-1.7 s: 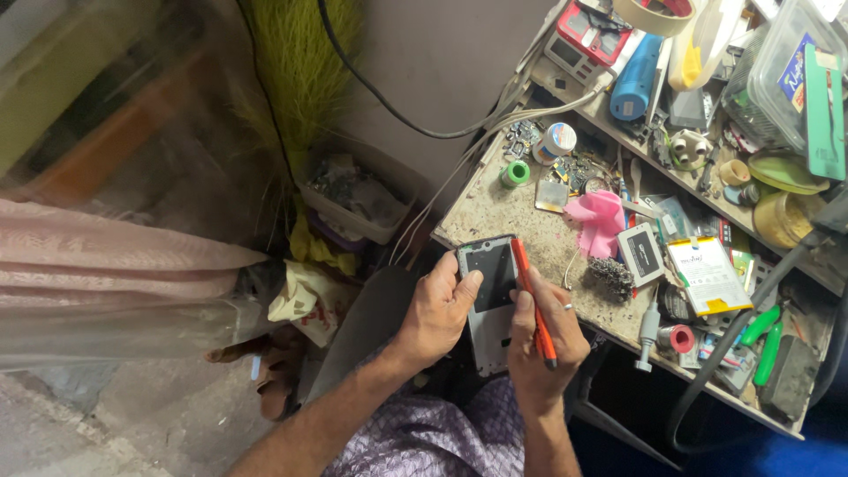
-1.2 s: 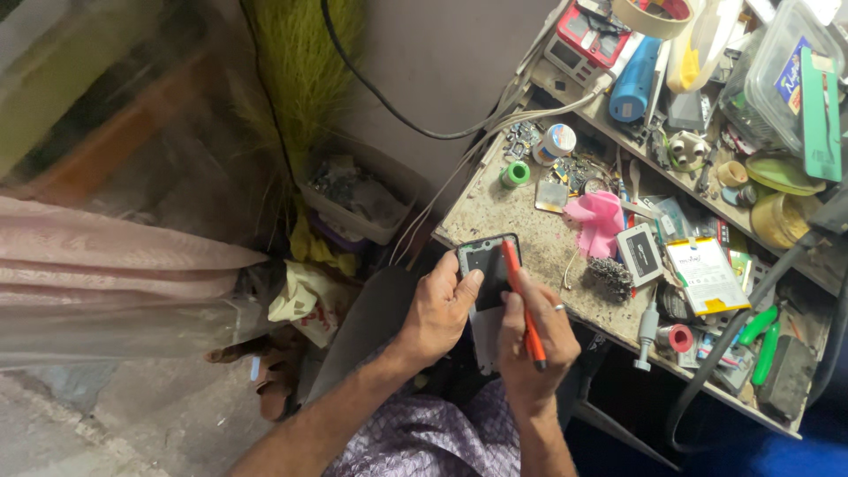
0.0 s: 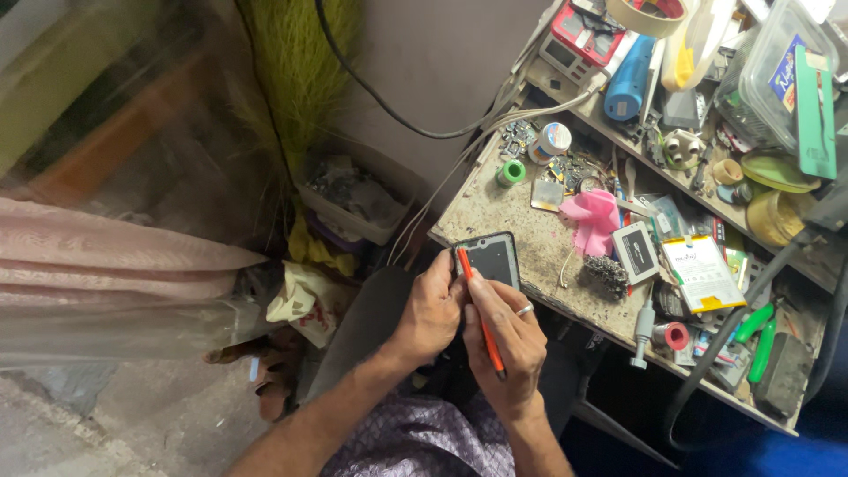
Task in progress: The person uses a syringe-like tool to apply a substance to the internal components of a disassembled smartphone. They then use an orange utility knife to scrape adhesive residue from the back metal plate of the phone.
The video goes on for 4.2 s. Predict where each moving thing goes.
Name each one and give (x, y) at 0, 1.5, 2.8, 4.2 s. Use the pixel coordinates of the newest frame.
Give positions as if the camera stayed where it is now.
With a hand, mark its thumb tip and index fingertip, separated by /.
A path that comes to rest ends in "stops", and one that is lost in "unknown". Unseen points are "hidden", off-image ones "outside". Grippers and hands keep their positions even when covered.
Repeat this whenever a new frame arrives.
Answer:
disassembled smartphone frame: (492, 302) (487, 303) outside outside
orange utility knife: (482, 313) (496, 305) (535, 413) (527, 420)
left hand: (471, 271)/(472, 267) (469, 267)/(473, 263) (437, 379)/(424, 375) (475, 407)/(470, 406)
right hand: (472, 304)/(474, 278) (485, 304)/(483, 276) (514, 410)/(516, 381) (499, 412)/(510, 387)

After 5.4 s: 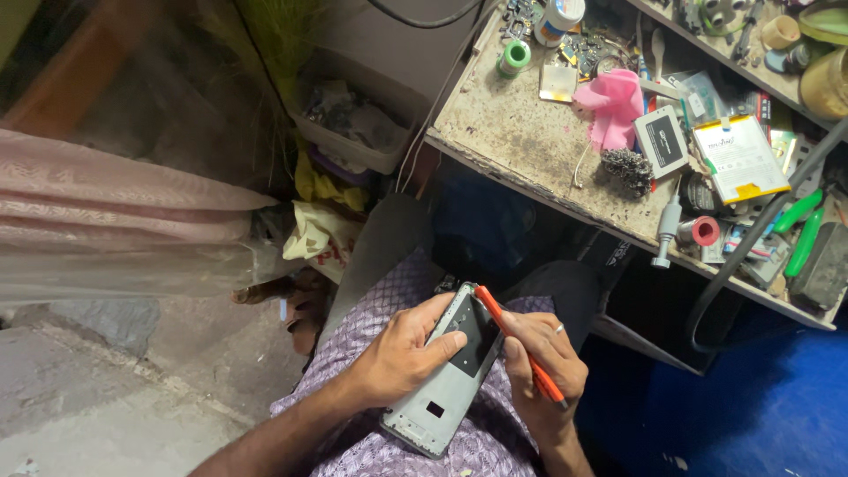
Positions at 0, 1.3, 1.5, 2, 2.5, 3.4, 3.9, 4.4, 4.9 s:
disassembled smartphone frame: (449, 368) (446, 361) (443, 361) (447, 364) (455, 359) (434, 338) stops
left hand: (464, 337)/(475, 311) (464, 332)/(479, 300) (463, 332)/(482, 305) (460, 338)/(481, 301) (445, 365)/(468, 308) (414, 337)/(454, 286) (410, 340)/(453, 293) stops
right hand: (507, 335)/(505, 315) (505, 331)/(503, 308) (487, 345)/(487, 323) (492, 350)/(492, 328) (507, 352)/(505, 329) (502, 323)/(501, 303) stops

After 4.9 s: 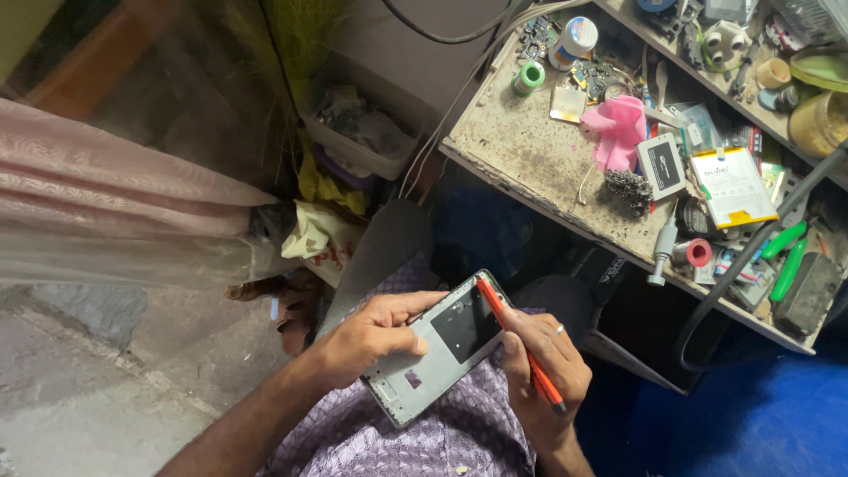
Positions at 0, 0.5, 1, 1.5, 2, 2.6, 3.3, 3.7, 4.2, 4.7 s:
disassembled smartphone frame: (440, 347) (439, 343) (439, 334) (434, 326) (443, 307) (440, 307) (440, 299) (440, 299) (443, 290) (434, 276)
orange utility knife: (521, 343) (503, 348) (484, 353) (462, 366) (467, 341) (472, 338) (453, 349) (464, 342) (453, 344) (445, 334)
left hand: (420, 348)/(464, 302) (417, 343)/(460, 301) (419, 335)/(462, 293) (402, 264)/(458, 284) (411, 350)/(436, 288) (407, 318)/(434, 284) (412, 323)/(434, 273) (414, 334)/(432, 268) (421, 325)/(436, 260) (416, 312)/(430, 248)
right hand: (510, 330)/(507, 310) (489, 333)/(488, 312) (466, 344)/(466, 322) (447, 354)/(443, 332) (455, 330)/(456, 307) (456, 329)/(456, 307) (438, 339)/(437, 316) (446, 330)/(445, 314) (441, 326)/(442, 305) (433, 322)/(432, 301)

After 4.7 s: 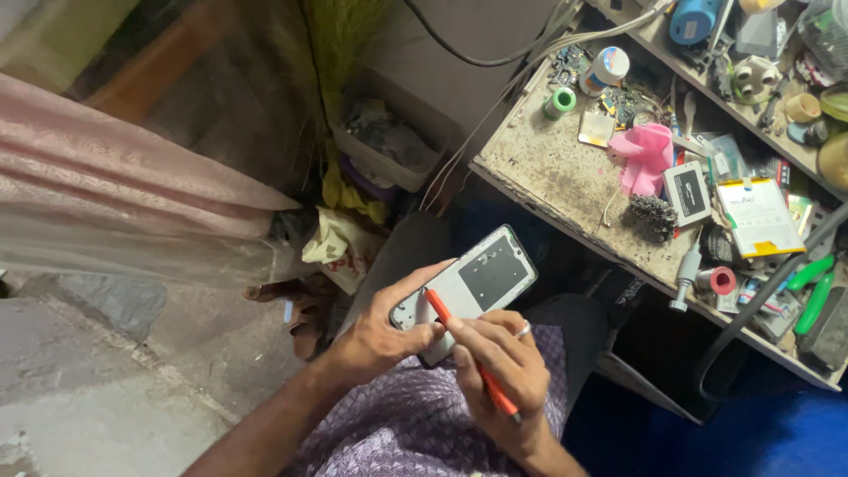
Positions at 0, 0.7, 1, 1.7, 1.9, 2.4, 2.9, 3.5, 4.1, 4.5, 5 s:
disassembled smartphone frame: (462, 295) (456, 295) (453, 293) (438, 301) (438, 295) (439, 293) stops
orange utility knife: (473, 354) (526, 332) (511, 326) (476, 338) (447, 358) (435, 361) (481, 321) (437, 356) (471, 340) (446, 344) (449, 344)
left hand: (444, 330)/(458, 267) (431, 330)/(450, 265) (429, 324)/(448, 262) (414, 334)/(431, 265) (410, 331)/(433, 259) (416, 332)/(429, 260) (410, 322)/(430, 259) (417, 331)/(429, 255) (414, 318)/(434, 261) stops
right hand: (462, 341)/(461, 320) (514, 325)/(509, 299) (512, 329)/(503, 295) (472, 341)/(464, 309) (446, 354)/(438, 327) (438, 359)/(422, 333) (475, 318)/(465, 294) (430, 357)/(414, 332) (463, 330)/(455, 311) (439, 342)/(428, 319) (443, 336)/(435, 316)

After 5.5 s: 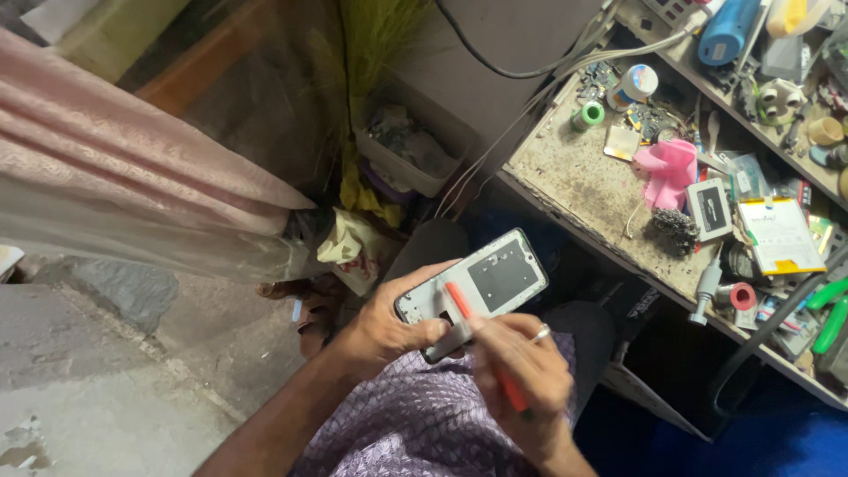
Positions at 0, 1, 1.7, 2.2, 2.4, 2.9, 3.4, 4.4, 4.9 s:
disassembled smartphone frame: (470, 295) (472, 292) (484, 319) (478, 324) (478, 323) (482, 325) (472, 326) (494, 317) (481, 319)
orange utility knife: (488, 347) (482, 349) (580, 287) (570, 314) (571, 317) (574, 303) (564, 306) (581, 291) (564, 291)
left hand: (447, 329)/(463, 268) (449, 327)/(464, 258) (450, 319)/(470, 290) (459, 289)/(453, 288) (449, 287)/(451, 287) (450, 293)/(446, 284) (435, 294)/(443, 289) (368, 272)/(378, 258) (414, 288)/(409, 288)
right hand: (479, 351)/(477, 319) (475, 347)/(470, 324) (563, 287)/(569, 266) (546, 308)/(555, 297) (548, 307)/(557, 298) (559, 300)/(562, 283) (547, 306)/(550, 289) (569, 288)/(568, 274) (553, 286)/(552, 273)

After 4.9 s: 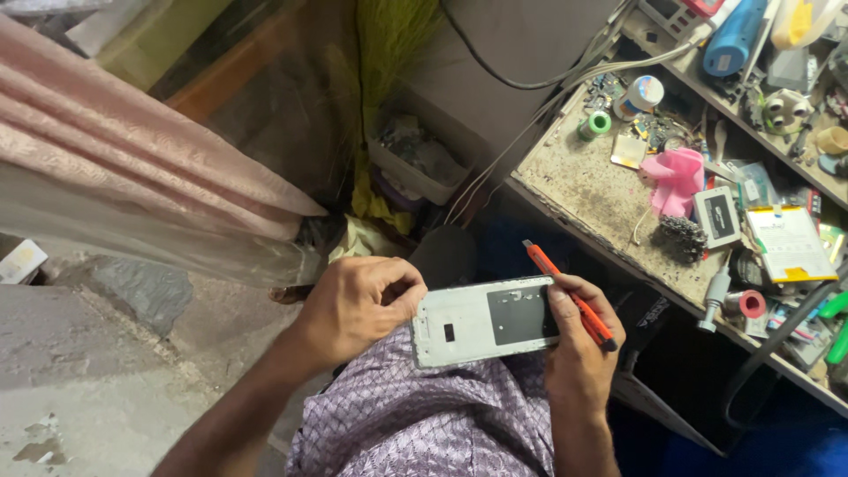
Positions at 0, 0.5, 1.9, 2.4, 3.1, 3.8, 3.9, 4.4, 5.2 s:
disassembled smartphone frame: (488, 322) (472, 332) (463, 345) (468, 349) (471, 351) (481, 326) (486, 322) (491, 324) (497, 324)
orange utility knife: (570, 295) (556, 303) (542, 306) (543, 304) (566, 295) (539, 325) (546, 324) (513, 335) (510, 343)
left hand: (422, 290)/(417, 290) (496, 302)/(487, 274) (490, 299)/(496, 308) (486, 303)/(481, 298) (469, 347)/(486, 310) (471, 309)/(476, 309) (471, 296)/(486, 297) (481, 306)/(480, 298) (487, 309)/(489, 307)
right hand: (559, 291)/(558, 278) (540, 306)/(542, 288) (522, 309)/(526, 299) (525, 307)/(527, 293) (558, 301)/(554, 278) (542, 328)/(534, 299) (540, 330)/(539, 303) (501, 333)/(504, 311) (500, 336)/(503, 317)

